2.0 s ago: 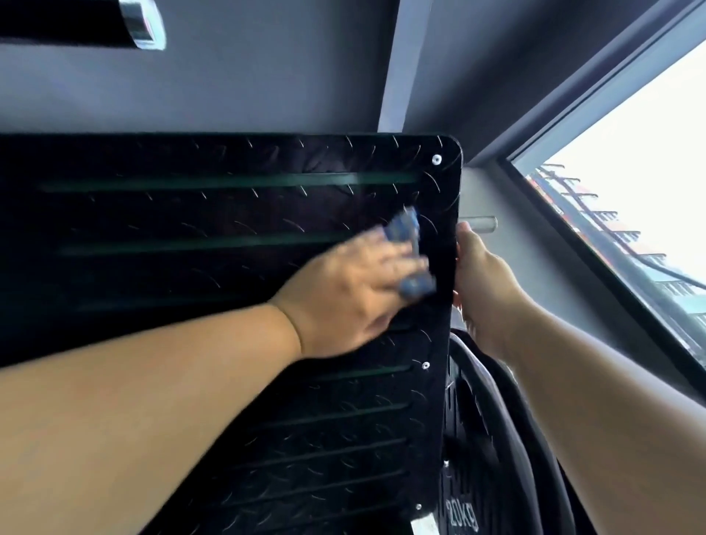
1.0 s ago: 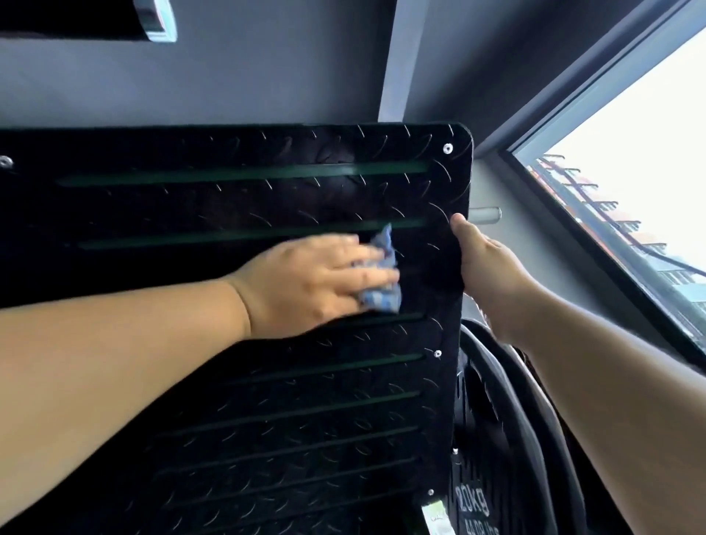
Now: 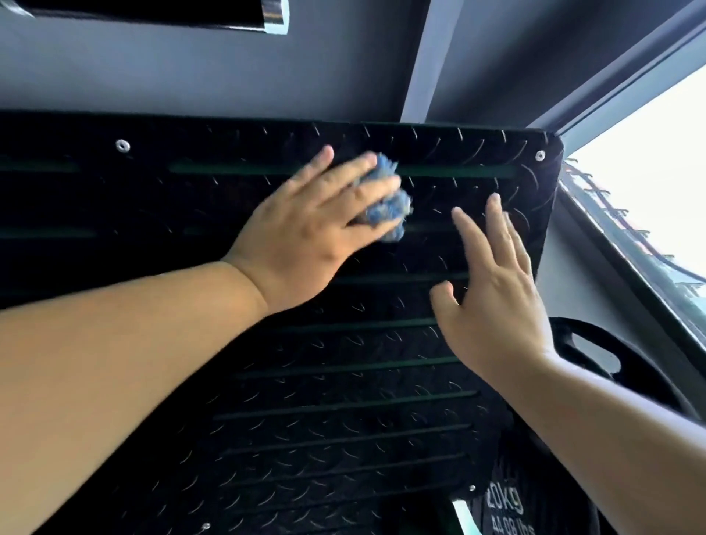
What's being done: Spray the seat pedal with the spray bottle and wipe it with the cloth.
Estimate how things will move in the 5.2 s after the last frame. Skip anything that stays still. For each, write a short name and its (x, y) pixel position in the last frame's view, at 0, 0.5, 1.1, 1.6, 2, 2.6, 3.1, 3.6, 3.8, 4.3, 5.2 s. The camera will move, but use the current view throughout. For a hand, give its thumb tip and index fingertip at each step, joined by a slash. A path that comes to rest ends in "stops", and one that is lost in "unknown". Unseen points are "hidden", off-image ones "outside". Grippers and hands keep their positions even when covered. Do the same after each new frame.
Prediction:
blue cloth: (382, 197) (330, 133) (321, 290) (274, 285) (248, 215) (222, 330) (222, 354) (232, 300) (221, 309) (287, 256) (393, 223)
left hand: (343, 220)/(381, 202) (301, 176)/(338, 167) (295, 294)/(326, 295) (242, 296)/(265, 301) (219, 249)/(255, 240) (189, 348)/(213, 355) (189, 376)/(222, 370) (213, 331)/(233, 298) (205, 328)/(212, 289) (205, 288)/(216, 218) (226, 298)/(215, 229)
right hand: (436, 285)/(449, 202) (405, 259)/(404, 181) (366, 146)/(351, 112) (340, 133)/(347, 114) (325, 156)/(345, 103) (297, 165)/(311, 95) (274, 276)/(257, 190) (243, 360)/(258, 269) (236, 350)/(223, 278) (277, 302)/(293, 258) (388, 283)/(377, 239)

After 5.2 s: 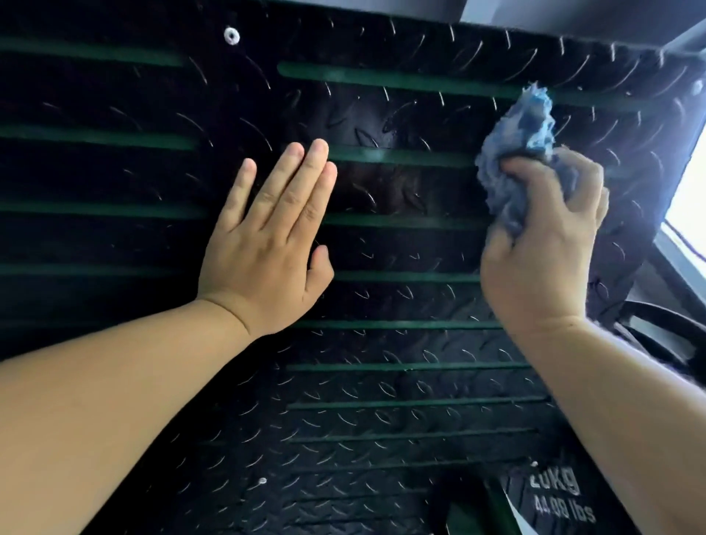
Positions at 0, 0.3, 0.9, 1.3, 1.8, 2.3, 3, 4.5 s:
blue cloth: (522, 160) (408, 320) (532, 283) (520, 344) (580, 366) (598, 314) (544, 415) (472, 483)
left hand: (321, 236)/(323, 152) (337, 250)/(368, 184) (432, 303)/(464, 247) (449, 323)/(481, 269) (520, 358)/(577, 303) (582, 322)/(596, 295) (550, 437)/(563, 425) (476, 511)/(464, 523)
right hand: (503, 232)/(496, 179) (437, 342)/(410, 312) (570, 334)/(527, 300) (569, 371)/(523, 350) (594, 396)/(557, 345) (625, 344)/(585, 337) (596, 367)/(549, 371) (580, 397)/(558, 404)

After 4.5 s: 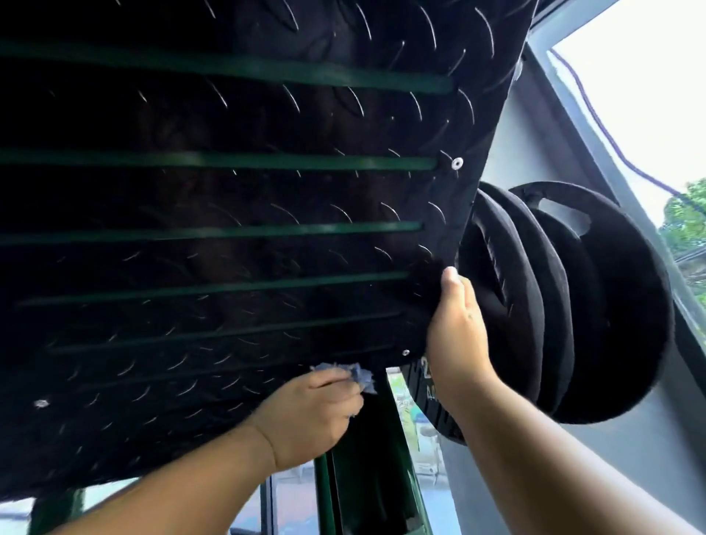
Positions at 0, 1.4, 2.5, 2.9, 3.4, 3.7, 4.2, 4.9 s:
blue cloth: (344, 378) (317, 326) (294, 396) (190, 304) (208, 341) (120, 322) (94, 208) outside
left hand: (342, 404)/(333, 418) (301, 373)/(303, 380) (137, 334)/(185, 282) (93, 319)/(121, 240) (70, 336)/(117, 245) (15, 310)/(56, 223) outside/(9, 229) outside
right hand: (449, 269)/(424, 280) (351, 329)/(335, 334) (307, 391)/(301, 380) (205, 293)/(200, 276) (238, 345)/(224, 336) (140, 314)/(139, 306) (131, 231)/(110, 213) (1, 214)/outside

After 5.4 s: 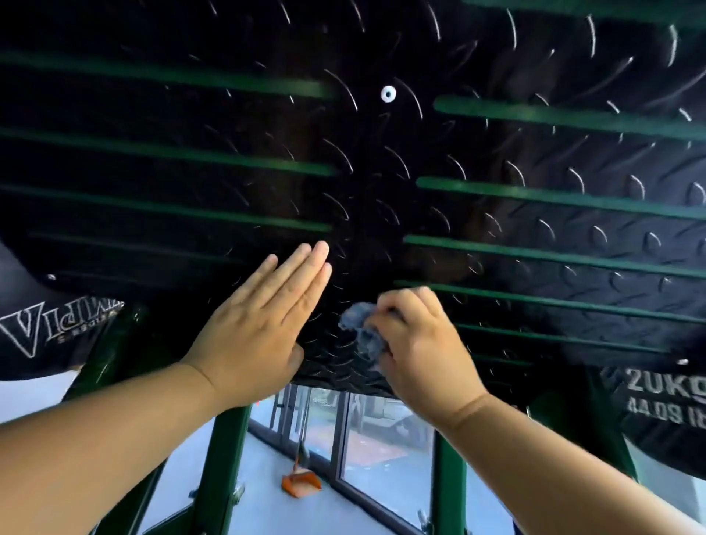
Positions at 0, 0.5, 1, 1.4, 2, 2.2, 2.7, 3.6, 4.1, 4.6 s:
blue cloth: (365, 330) (417, 351) (457, 365) (545, 401) (536, 390) (521, 401) (496, 408) (457, 385) (387, 400) (349, 406)
left hand: (292, 326)/(323, 255) (331, 364)/(363, 305) (364, 398)/(387, 341) (423, 440)/(445, 401) (518, 388)/(529, 383) (502, 416)/(519, 401) (492, 411)/(500, 407) (451, 388)/(448, 391) (373, 398)/(372, 406) (337, 402)/(343, 406)
right hand: (377, 325)/(371, 322) (409, 360)/(404, 352) (451, 369)/(440, 364) (568, 406)/(546, 383) (573, 392)/(561, 385) (566, 376)/(534, 377) (564, 375)/(516, 388) (537, 409)/(492, 391) (443, 401)/(425, 381) (427, 403)/(424, 387)

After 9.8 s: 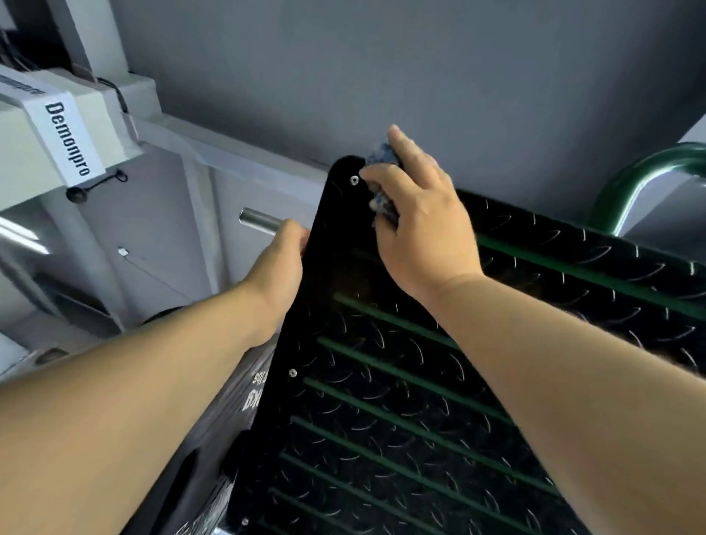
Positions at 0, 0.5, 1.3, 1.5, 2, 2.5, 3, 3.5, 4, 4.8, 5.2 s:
blue cloth: (385, 185) (353, 192) (296, 388) (351, 284) (335, 301) (326, 328) (402, 365) (517, 370) (589, 412) outside (596, 525)
left hand: (315, 224)/(327, 243) (295, 223)/(329, 257) (290, 225)/(337, 258) (279, 282)/(319, 318) (265, 311)/(309, 348) (261, 316)/(302, 350) (299, 369)/(289, 319) (382, 451)/(370, 371) (426, 497)/(441, 412) outside/(505, 515) outside/(491, 527)
right hand: (394, 211)/(372, 183) (375, 209)/(345, 189) (294, 407)/(276, 396) (353, 311)/(334, 281) (333, 326)/(314, 300) (334, 353)/(311, 326) (415, 390)/(384, 359) (530, 395)/(494, 367) (603, 430)/(570, 404) outside outside

